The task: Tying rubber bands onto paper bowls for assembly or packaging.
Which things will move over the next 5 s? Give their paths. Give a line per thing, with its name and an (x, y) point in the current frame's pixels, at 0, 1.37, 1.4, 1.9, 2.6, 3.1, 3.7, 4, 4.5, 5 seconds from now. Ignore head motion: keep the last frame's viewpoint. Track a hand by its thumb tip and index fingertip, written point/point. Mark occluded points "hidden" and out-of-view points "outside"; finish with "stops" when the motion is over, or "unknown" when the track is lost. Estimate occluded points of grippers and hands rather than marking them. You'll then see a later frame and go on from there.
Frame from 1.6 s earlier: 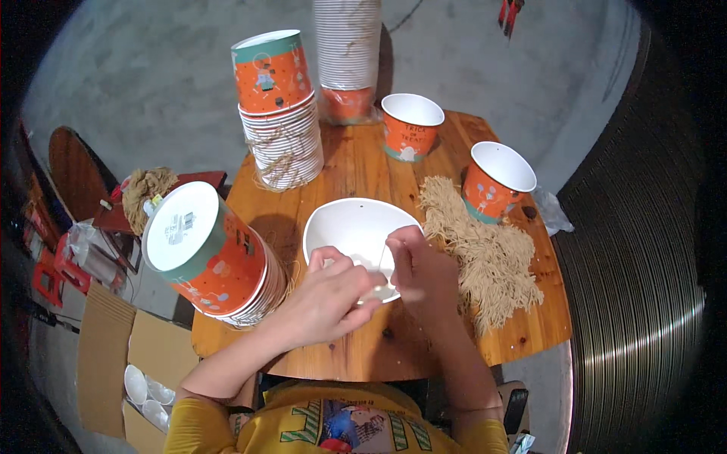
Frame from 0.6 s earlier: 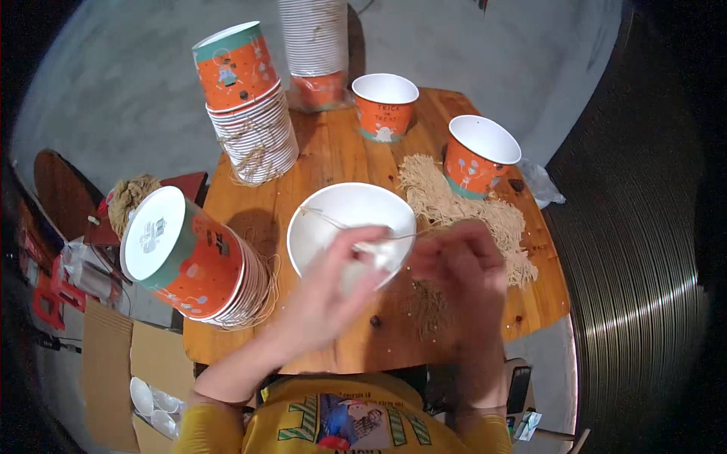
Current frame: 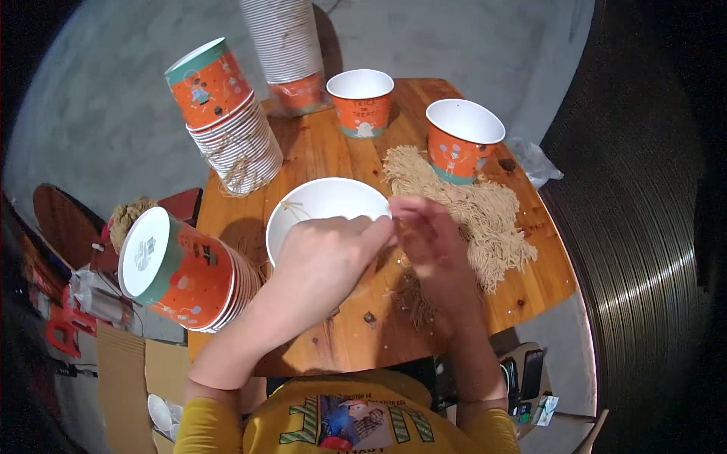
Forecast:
orange paper bucket: (327, 221) (337, 226) (337, 226) (340, 230) (336, 223) (319, 224) (317, 234) stops
piece of twine: (300, 212) (356, 233) (356, 233) (356, 229) (323, 214) (307, 209) (313, 222) (303, 217) (341, 217) (317, 222)
left hand: (375, 248)/(369, 236) (353, 273)/(360, 247) (353, 273)/(360, 247) (360, 254)/(366, 249) (367, 234)/(373, 238) (374, 230)/(382, 213) (378, 250)/(379, 231) (376, 244)/(380, 246) (383, 254)/(383, 259) (379, 252)/(384, 249)
right hand: (413, 224)/(408, 206) (381, 268)/(386, 258) (380, 267)/(385, 258) (375, 260)/(381, 254) (377, 262)/(387, 253) (391, 248)/(394, 237) (384, 237)/(383, 235) (394, 241)/(395, 232) (400, 231)/(399, 227) (380, 263)/(389, 259)

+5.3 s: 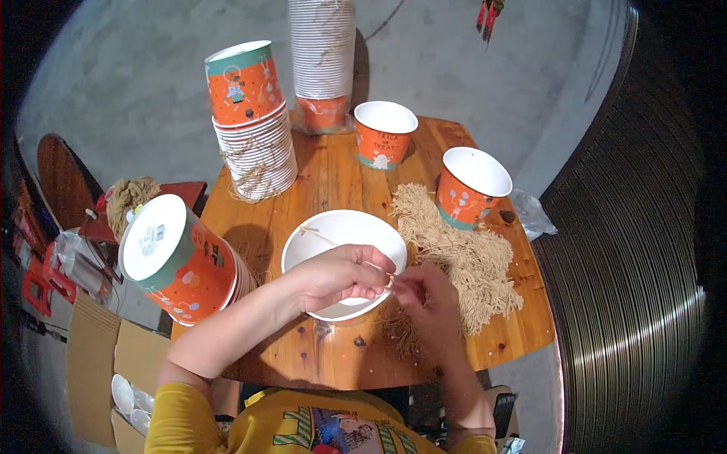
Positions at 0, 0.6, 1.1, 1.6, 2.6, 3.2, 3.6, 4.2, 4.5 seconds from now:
left hand: (384, 280)/(387, 272) (383, 286)/(383, 273) (380, 279)/(382, 275) (385, 290)/(387, 285) (389, 296)/(393, 283) (389, 297)/(390, 288) (395, 291)/(391, 289) (391, 289)/(389, 287) (389, 286)/(389, 281)
right hand: (391, 293)/(397, 286) (394, 289)/(399, 280) (393, 286)/(398, 282) (402, 284)/(408, 282) stops

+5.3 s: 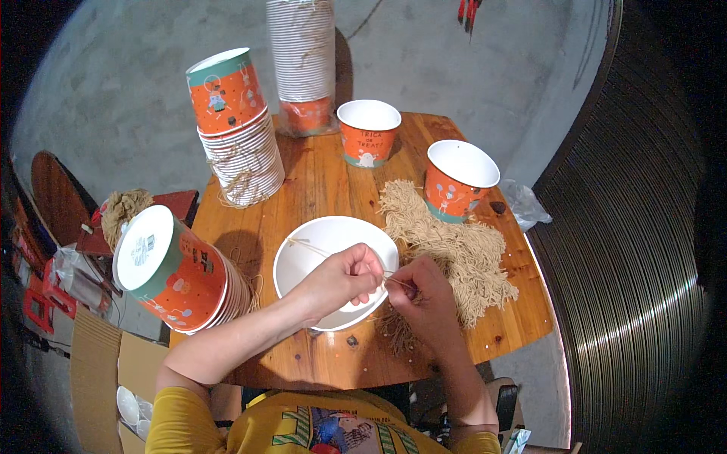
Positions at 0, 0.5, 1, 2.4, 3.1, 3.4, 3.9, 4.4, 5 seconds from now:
left hand: (380, 283)/(376, 278) (382, 283)/(375, 273) (384, 285)/(382, 268) (382, 291)/(383, 279) (382, 286)/(376, 284) (381, 288)/(376, 287) (365, 273)/(360, 276) (369, 280)/(362, 277) (362, 314)/(353, 306)
right hand: (392, 287)/(397, 284) (390, 290)/(400, 282) (399, 279)/(404, 278) (406, 282)/(410, 278) (391, 289)/(397, 278) (394, 295)/(398, 285) (391, 283)/(398, 282) (392, 290)/(395, 284) (381, 286)/(380, 282)

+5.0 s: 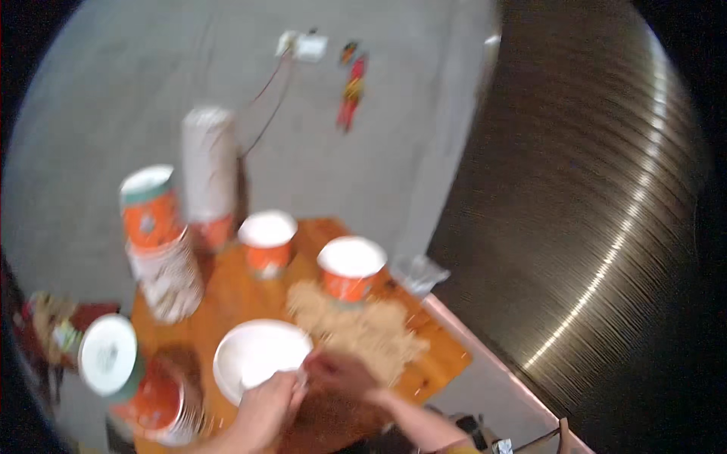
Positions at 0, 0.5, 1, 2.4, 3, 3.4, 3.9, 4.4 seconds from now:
orange paper bucket: (264, 361) (258, 346) (260, 344) (256, 387) (154, 168) (150, 160) (155, 200) (151, 205)
left hand: (301, 391)/(292, 386) (293, 382)/(281, 371) (289, 381)/(284, 373) (246, 327)/(249, 320) (118, 174)/(116, 117) (139, 156)/(122, 128) (147, 195)/(129, 173) (131, 220)/(121, 196)
right hand: (309, 368)/(308, 366) (304, 370)/(305, 371) (307, 371)/(310, 369) (318, 341)/(311, 339) (211, 177)/(198, 178) (211, 157)/(206, 152) (178, 209)/(185, 195) (186, 234)/(196, 210)

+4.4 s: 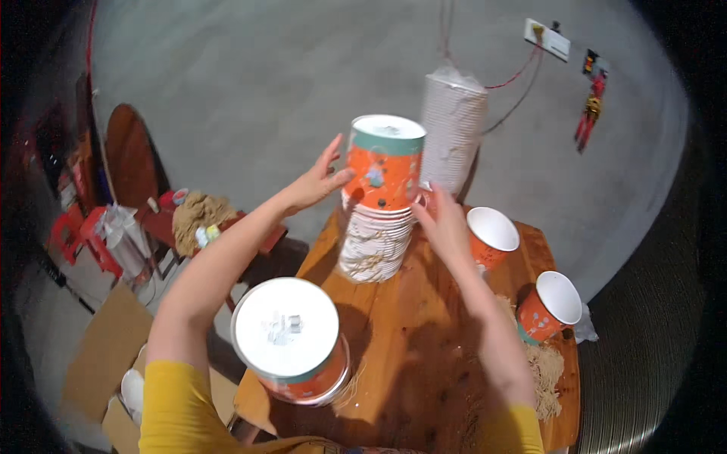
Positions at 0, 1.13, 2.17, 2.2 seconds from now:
orange paper bucket: (289, 337) (295, 303) (386, 155) (386, 156)
left hand: (351, 170)/(337, 137) (263, 361)/(213, 208) (347, 177)/(338, 141) (351, 178)/(342, 142)
right hand: (415, 206)/(432, 184) (328, 371)/(376, 226) (390, 157)/(424, 120) (390, 160)/(424, 124)

